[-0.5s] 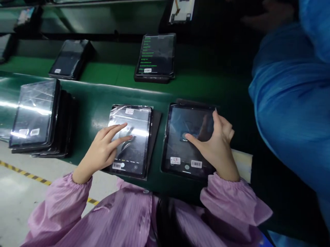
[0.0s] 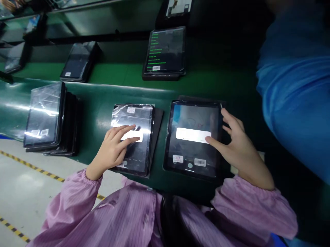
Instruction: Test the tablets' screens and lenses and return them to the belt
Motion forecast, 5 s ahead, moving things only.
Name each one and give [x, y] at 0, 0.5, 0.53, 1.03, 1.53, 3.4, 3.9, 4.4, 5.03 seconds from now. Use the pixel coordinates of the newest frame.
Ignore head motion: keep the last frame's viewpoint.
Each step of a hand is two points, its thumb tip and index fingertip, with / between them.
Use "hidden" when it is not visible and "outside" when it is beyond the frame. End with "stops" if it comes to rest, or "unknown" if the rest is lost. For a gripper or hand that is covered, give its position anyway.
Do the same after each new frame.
black tablet in plastic film: [132, 139] [132, 139] [132, 139] [129, 139] [130, 101] [226, 22] stops
black tablet with two side-by-side labels: [193, 139] [193, 139] [193, 139] [191, 141] [208, 127] outside outside stops
black tablet in plastic film: [80, 62] [80, 62] [80, 62] [80, 62] [80, 62] [80, 62] [118, 79] [132, 75] [136, 61]
black tablet with green test menu: [166, 53] [166, 53] [166, 53] [166, 53] [166, 53] [166, 53] [166, 53] outside outside
left hand: [124, 143]/[137, 139] [126, 168]/[123, 146] [126, 171]/[120, 146] [127, 166]/[113, 145] [132, 125]/[120, 103] [102, 85]/[90, 84] [109, 85]/[104, 83] [129, 85]/[125, 80] [115, 68]/[124, 66]
right hand: [204, 136]/[219, 109] [211, 136]/[227, 108] [213, 135]/[229, 108] [174, 173]/[185, 148] [179, 148]/[191, 134] [292, 78]/[299, 83] [269, 82]/[280, 77] [273, 66]/[277, 56] outside/[321, 56]

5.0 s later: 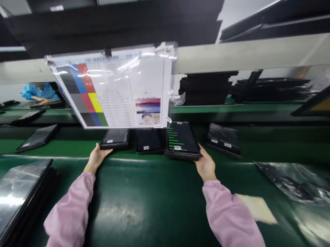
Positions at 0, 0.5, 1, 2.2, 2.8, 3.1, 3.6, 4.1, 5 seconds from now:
black tablet in plastic film: [116, 137] [105, 147] [96, 215] stops
black tablet with green test menu: [181, 140] [165, 202] [164, 200] [167, 207] [167, 207] [167, 207] [167, 207] [163, 203] [165, 206]
pale yellow sponge: [256, 209] [256, 209] [256, 209] [256, 209] [256, 209] [256, 209] [256, 209] [256, 209] [197, 182]
left hand: [99, 143]/[106, 142] [81, 162]/[89, 158] outside/[54, 231] [121, 170]/[119, 157] unknown
right hand: [199, 149]/[197, 144] [192, 215]/[187, 204] [174, 173]/[173, 168] [176, 170]/[172, 167] [183, 176]/[177, 175] [183, 176]/[177, 174] [173, 189]/[175, 174] [183, 210]/[178, 176] [190, 190]/[197, 178]

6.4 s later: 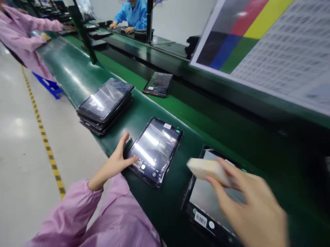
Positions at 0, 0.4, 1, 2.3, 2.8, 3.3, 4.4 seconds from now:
black tablet in plastic film: [155, 150] [155, 152] [155, 155] [184, 170] stops
pale yellow sponge: [211, 172] [180, 157] [184, 163] outside stops
left hand: [139, 155]/[129, 132] [143, 164]/[133, 138] [139, 161]/[132, 138] [171, 150]/[177, 147] [176, 146]/[178, 147] unknown
right hand: [203, 172]/[204, 155] [181, 156]/[177, 144] [190, 170]/[188, 158] [248, 197]/[257, 189] [242, 193]/[257, 183] [248, 208]/[260, 188] [238, 198]/[253, 181]

